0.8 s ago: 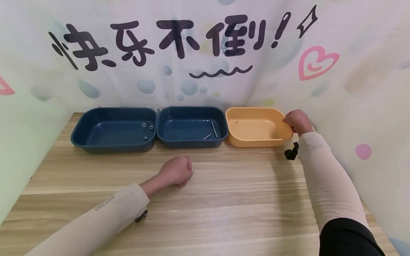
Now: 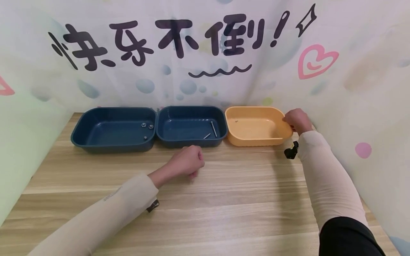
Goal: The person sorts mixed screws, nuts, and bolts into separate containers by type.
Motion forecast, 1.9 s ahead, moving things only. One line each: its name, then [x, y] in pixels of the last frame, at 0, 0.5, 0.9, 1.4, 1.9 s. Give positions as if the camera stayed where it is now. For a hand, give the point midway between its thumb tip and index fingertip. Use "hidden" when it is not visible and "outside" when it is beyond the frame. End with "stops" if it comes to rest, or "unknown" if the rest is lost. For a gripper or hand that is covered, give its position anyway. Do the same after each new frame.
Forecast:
left hand: [201, 163] [223, 146] [228, 132] [228, 129] unknown

